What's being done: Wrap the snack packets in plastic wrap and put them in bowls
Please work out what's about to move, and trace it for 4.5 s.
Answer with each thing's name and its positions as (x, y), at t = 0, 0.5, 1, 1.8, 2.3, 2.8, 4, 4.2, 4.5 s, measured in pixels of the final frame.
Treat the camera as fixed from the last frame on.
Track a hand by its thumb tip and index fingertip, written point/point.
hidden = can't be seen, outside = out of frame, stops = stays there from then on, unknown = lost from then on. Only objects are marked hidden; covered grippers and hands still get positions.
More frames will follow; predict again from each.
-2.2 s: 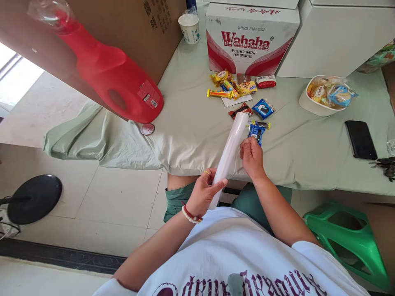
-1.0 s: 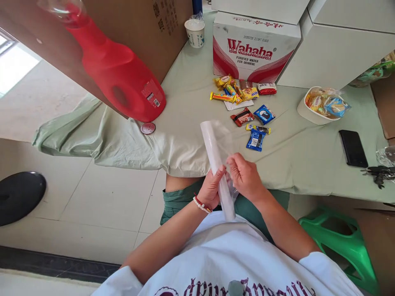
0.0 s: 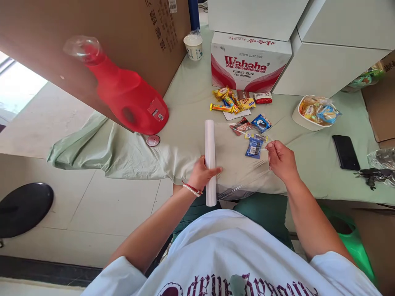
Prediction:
roll of plastic wrap: (210, 163) (194, 155) (180, 149) (185, 144) (185, 144) (185, 144) (185, 144) (187, 147) (184, 146)
clear sheet of plastic wrap: (242, 160) (225, 146) (209, 136) (222, 136) (228, 138) (230, 137) (215, 145) (210, 148) (210, 148)
red and white snack packet: (263, 97) (263, 97) (263, 97) (263, 97) (263, 97) (259, 97) (239, 148) (235, 143) (225, 155)
left hand: (223, 166)/(211, 163) (205, 159)/(195, 157) (186, 152)/(180, 151) (221, 165)/(224, 153) (229, 173)/(233, 160) (230, 172)/(233, 160) (205, 166)/(208, 159) (203, 165)/(205, 157) (187, 156)/(185, 148)
right hand: (267, 143)/(266, 152) (258, 145)/(257, 153) (251, 144)/(251, 153) (249, 147)/(248, 153) (273, 136)/(272, 142) (260, 104)/(260, 91) (240, 151)/(240, 142) (234, 148)/(236, 138) (225, 160)/(224, 149)

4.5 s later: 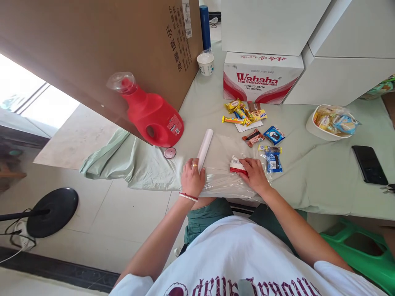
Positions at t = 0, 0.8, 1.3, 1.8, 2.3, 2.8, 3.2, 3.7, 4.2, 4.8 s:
roll of plastic wrap: (200, 160) (198, 162) (197, 167) (199, 163) (197, 168) (184, 158) (178, 161) stops
clear sheet of plastic wrap: (227, 169) (229, 169) (238, 164) (234, 164) (236, 166) (242, 169) (242, 170) (238, 172) stops
left hand: (202, 168)/(199, 160) (201, 168)/(196, 165) (200, 166)/(197, 168) (201, 166)/(195, 168) (195, 166)/(192, 170) (188, 165)/(179, 164) (181, 161)/(175, 163) (208, 159)/(214, 155) (218, 165)/(215, 154) (218, 165)/(215, 154)
right hand: (238, 172)/(237, 160) (250, 158)/(247, 156) (205, 172)/(211, 156) (206, 172)/(210, 158) (207, 173)/(210, 159) (209, 175)/(213, 161) (209, 175)/(212, 161) (210, 174)/(210, 161) (237, 197)/(233, 192) (246, 186)/(244, 184)

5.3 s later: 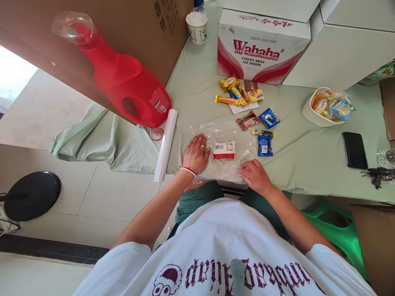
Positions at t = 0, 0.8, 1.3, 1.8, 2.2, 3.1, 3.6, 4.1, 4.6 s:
left hand: (209, 149)/(206, 136) (209, 149)/(207, 136) (209, 149)/(206, 136) (209, 149)/(207, 136) (209, 149)/(207, 136) (199, 151)/(203, 142) (203, 172)/(199, 149) (201, 176)/(196, 149) (183, 181)/(197, 168)
right hand: (241, 173)/(237, 172) (244, 175)/(241, 176) (256, 170)/(259, 162) (246, 167)/(244, 165) (256, 178)/(250, 177) (261, 179)/(257, 182) (225, 159)/(220, 146) (223, 162)/(216, 150) (245, 196)/(241, 176)

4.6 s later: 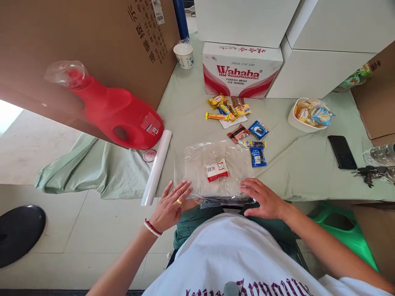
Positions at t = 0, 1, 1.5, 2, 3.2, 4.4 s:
blue Oreo cookie packet: (258, 129) (258, 129) (268, 124) (271, 136) stops
left hand: (179, 201)/(193, 187) (181, 202)/(190, 189) (184, 200)/(189, 190) (185, 200)/(189, 196) (188, 189)/(195, 180) (192, 176)/(191, 166)
right hand: (244, 211)/(237, 190) (259, 171)/(253, 160) (267, 129)/(269, 124) (270, 140)/(272, 136) (251, 171)/(248, 172) (262, 187)/(257, 187)

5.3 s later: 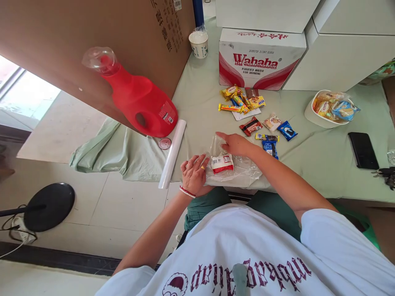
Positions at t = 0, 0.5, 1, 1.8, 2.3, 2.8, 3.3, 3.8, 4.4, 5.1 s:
clear sheet of plastic wrap: (228, 164) (226, 161) (222, 162) (223, 157) (225, 155) (223, 157) (214, 159) (217, 161) (217, 161) (232, 165)
left hand: (203, 168)/(210, 159) (208, 174)/(203, 156) (198, 182)/(206, 170) (198, 152)/(201, 157) (200, 141)/(199, 141) (223, 166)/(229, 160) (214, 167)/(220, 166) (208, 149)/(211, 134) (208, 156)/(207, 153) (228, 167)/(228, 170)
right hand: (223, 146)/(217, 134) (228, 168)/(221, 158) (240, 184)/(237, 171) (243, 162)/(242, 157) (249, 162)/(249, 162) (235, 143)/(236, 135) (221, 166)/(212, 159) (222, 166)/(211, 162) (223, 168)/(212, 163) (230, 188)/(220, 182)

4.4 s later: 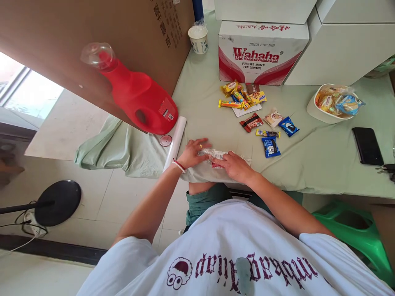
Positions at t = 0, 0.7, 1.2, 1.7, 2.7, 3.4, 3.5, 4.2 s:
roll of plastic wrap: (174, 146) (174, 146) (174, 146) (174, 146) (174, 146) (171, 147) (169, 147) (170, 154)
clear sheet of plastic wrap: (217, 158) (231, 162) (226, 161) (215, 155) (341, 95) (344, 99) stops
red and white snack packet: (218, 160) (228, 162) (223, 160) (216, 154) (341, 95) (345, 99) stops
blue Oreo cookie packet: (288, 126) (288, 126) (288, 126) (288, 126) (288, 126) (288, 126) (288, 126) (266, 120)
small yellow and blue snack bar: (268, 133) (268, 133) (268, 133) (268, 133) (268, 133) (268, 133) (268, 133) (257, 133)
beige snack packet: (273, 118) (273, 118) (273, 118) (273, 118) (273, 118) (273, 118) (273, 118) (258, 117)
left hand: (208, 152)/(207, 150) (228, 163)/(228, 166) (227, 170)/(233, 167) (210, 183)/(215, 181) (208, 161)/(210, 158) (170, 157)/(164, 154) (169, 157)/(164, 157) (200, 166)/(201, 161)
right hand: (223, 164)/(212, 160) (230, 184)/(221, 178) (242, 160)/(241, 160) (204, 163)/(209, 155) (364, 84)/(357, 84) (327, 177)/(320, 167) (323, 172)/(315, 165) (265, 119)/(271, 112)

